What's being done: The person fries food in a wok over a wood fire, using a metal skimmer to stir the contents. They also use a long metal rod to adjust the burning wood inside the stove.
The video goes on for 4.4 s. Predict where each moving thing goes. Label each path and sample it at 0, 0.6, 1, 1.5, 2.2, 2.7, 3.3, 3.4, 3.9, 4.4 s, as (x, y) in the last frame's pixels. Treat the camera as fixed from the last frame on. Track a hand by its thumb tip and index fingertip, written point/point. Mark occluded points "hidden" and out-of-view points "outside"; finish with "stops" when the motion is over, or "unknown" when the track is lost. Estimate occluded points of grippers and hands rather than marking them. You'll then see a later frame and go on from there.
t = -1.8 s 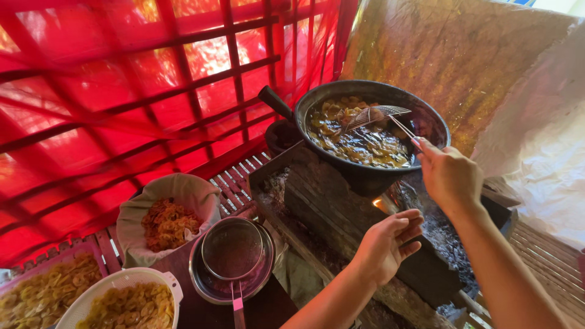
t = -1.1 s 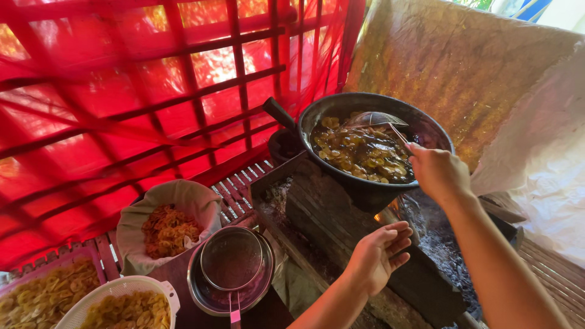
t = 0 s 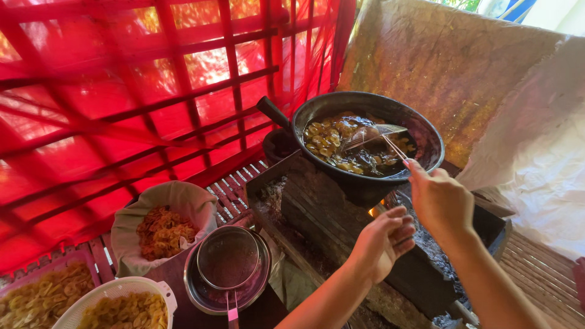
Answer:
metal wire skimmer: (384, 138) (391, 100) (362, 106) (377, 124) (412, 148) (384, 130) (374, 100) (377, 107) (397, 136) (402, 148)
left hand: (395, 220)/(403, 209) (388, 201)/(393, 192) (377, 201)/(384, 192) (389, 206)/(399, 198) (401, 224)/(414, 215) (389, 221)/(402, 213) (376, 211)/(388, 203) (376, 210)/(387, 202) (392, 216)/(404, 208) (390, 225)/(404, 216)
right hand: (412, 177)/(410, 160) (416, 132)/(421, 121) (375, 132)/(376, 125) (426, 156)/(414, 140) (461, 183)/(456, 165) (410, 170)/(411, 152) (395, 138)/(396, 123) (398, 141)/(399, 128) (442, 175)/(439, 160) (438, 191)/(432, 173)

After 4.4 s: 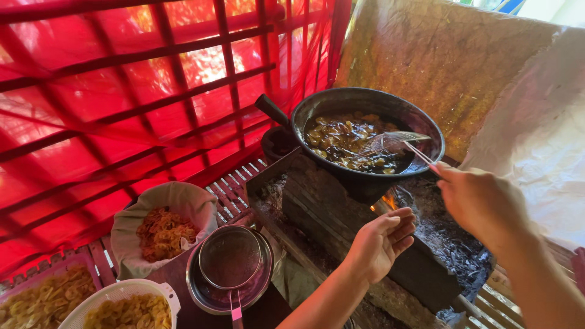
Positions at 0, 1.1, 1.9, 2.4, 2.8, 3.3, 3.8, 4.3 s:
metal wire skimmer: (405, 143) (332, 101) (436, 116) (427, 133) (382, 125) (368, 94) (387, 121) (435, 137)
left hand: (394, 220)/(408, 211) (368, 222)/(380, 213) (409, 229)/(421, 222) (396, 227)/(409, 220) (380, 220)/(393, 212) (376, 213)/(388, 204) (387, 220)/(398, 212) (395, 229)/(409, 221)
right hand: (442, 186)/(435, 168) (367, 131)/(354, 120) (514, 146)/(493, 132) (475, 165)/(471, 148) (409, 162)/(412, 145) (388, 129)/(388, 114) (419, 151)/(419, 136) (503, 177)/(499, 155)

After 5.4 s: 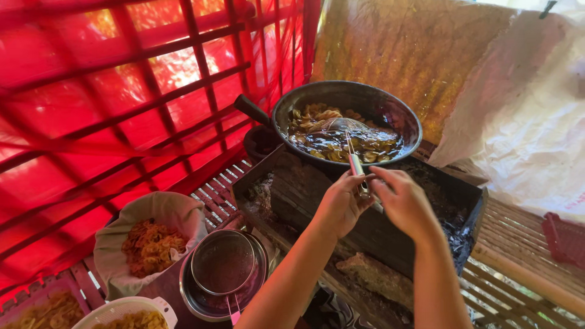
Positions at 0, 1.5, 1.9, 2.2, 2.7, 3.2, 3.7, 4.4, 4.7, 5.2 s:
metal wire skimmer: (349, 145) (362, 137) (367, 137) (370, 139) (371, 137) (372, 138) (371, 136) (371, 138) stops
round rod-like firewood stick: hidden (428, 227) (408, 215) (405, 209) (399, 218) (425, 222) (409, 211) (432, 240) (417, 224) (391, 220)
left hand: (358, 176)/(366, 168) (360, 168)/(361, 165) (369, 168)/(369, 165) (371, 169)/(372, 165) (370, 168)/(373, 164) (372, 167)/(374, 164) (373, 167)/(374, 162) (372, 167)/(374, 163) (369, 169)/(371, 165) (367, 170)/(369, 166)
right hand: (378, 181)/(377, 167) (465, 255)/(464, 245) (442, 243)/(442, 234) (429, 232)/(428, 224) (423, 242)/(423, 233) (463, 257)/(463, 249) (437, 240)/(437, 234) (462, 269)/(467, 262) (440, 250)/(442, 246) (431, 257)/(421, 242)

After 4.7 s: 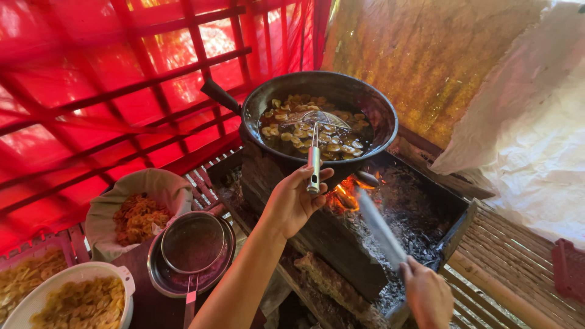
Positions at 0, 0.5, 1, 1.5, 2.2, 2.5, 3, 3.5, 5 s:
metal wire skimmer: (315, 135) (313, 136) (315, 133) (322, 134) (322, 134) (323, 132) (327, 129) stops
round rod-like firewood stick: (383, 233) (355, 224) (374, 217) (392, 227) (374, 225) (393, 226) (413, 237) (383, 211) (400, 193)
left hand: (309, 167)/(320, 164) (306, 169)/(317, 165) (311, 166)/(323, 164) (316, 166)/(326, 161) (317, 166)/(325, 162) (319, 163)/(327, 161) (322, 159)/(329, 158) (325, 160)/(332, 157) (324, 159)/(332, 154)
right hand: (400, 265)/(408, 261) (393, 270)/(387, 253) (390, 249)/(396, 240) (408, 263)/(412, 251) (385, 252)/(387, 249) (407, 260)/(408, 255) (431, 285)/(433, 279) (386, 249)/(391, 240) (403, 217)/(411, 204)

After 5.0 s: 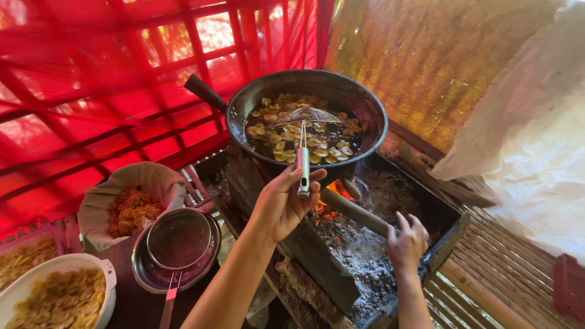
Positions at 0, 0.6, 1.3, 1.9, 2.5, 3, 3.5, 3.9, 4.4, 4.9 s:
metal wire skimmer: (303, 133) (319, 122) (250, 84) (179, 62) (167, 49) (253, 76) (336, 109) (334, 112) (334, 120) (326, 123)
round rod-like firewood stick: (360, 215) (406, 307) stops
long curved split firewood piece: hidden hidden hidden hidden hidden (436, 280) (479, 265) (453, 255) (432, 271) (419, 294)
left hand: (297, 168)/(308, 162) (327, 144)/(340, 143) (228, 77)/(236, 80) (122, 59)/(153, 69) (65, 51)/(120, 66) (233, 83)/(246, 92) (339, 121)/(347, 127) (346, 136)/(352, 137) (338, 149)/(345, 145) (340, 150)/(345, 148)
right hand: (390, 227)/(399, 214) (432, 264)/(438, 251) (414, 307)/(417, 295) (382, 292)/(384, 285) (437, 313)/(461, 308) (427, 316)/(439, 315) (551, 305)/(565, 292) (511, 280)/(506, 260) (496, 309)/(488, 284) (456, 317)/(460, 293)

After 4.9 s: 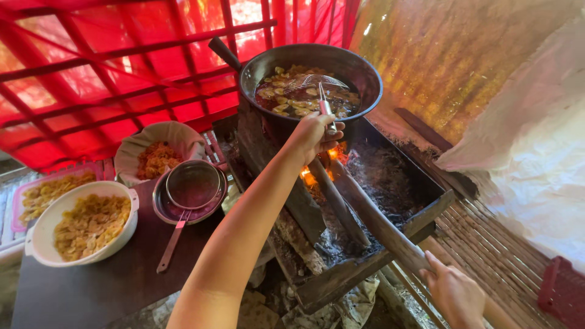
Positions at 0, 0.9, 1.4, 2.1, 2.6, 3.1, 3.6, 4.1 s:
metal wire skimmer: (321, 92) (309, 101) (301, 99) (298, 101) (292, 104) (291, 94) (286, 97) (293, 75)
long curved split firewood piece: (382, 228) (369, 247) (325, 228) (286, 233) (202, 227) (234, 177) (221, 176) (221, 176)
left hand: (331, 116)/(336, 116) (310, 123)/(318, 124) (298, 116)/(306, 120) (295, 117)/(304, 121) (288, 124)/(298, 126) (284, 120)/(296, 122) (279, 114)/(291, 118) (285, 86)/(303, 95)
right hand: (421, 271)/(428, 252) (405, 285)/(413, 269) (366, 265)/(371, 250) (368, 264)/(370, 254) (349, 259)/(351, 249) (348, 251)/(345, 243) (391, 252)/(399, 249) (400, 169)/(418, 149)

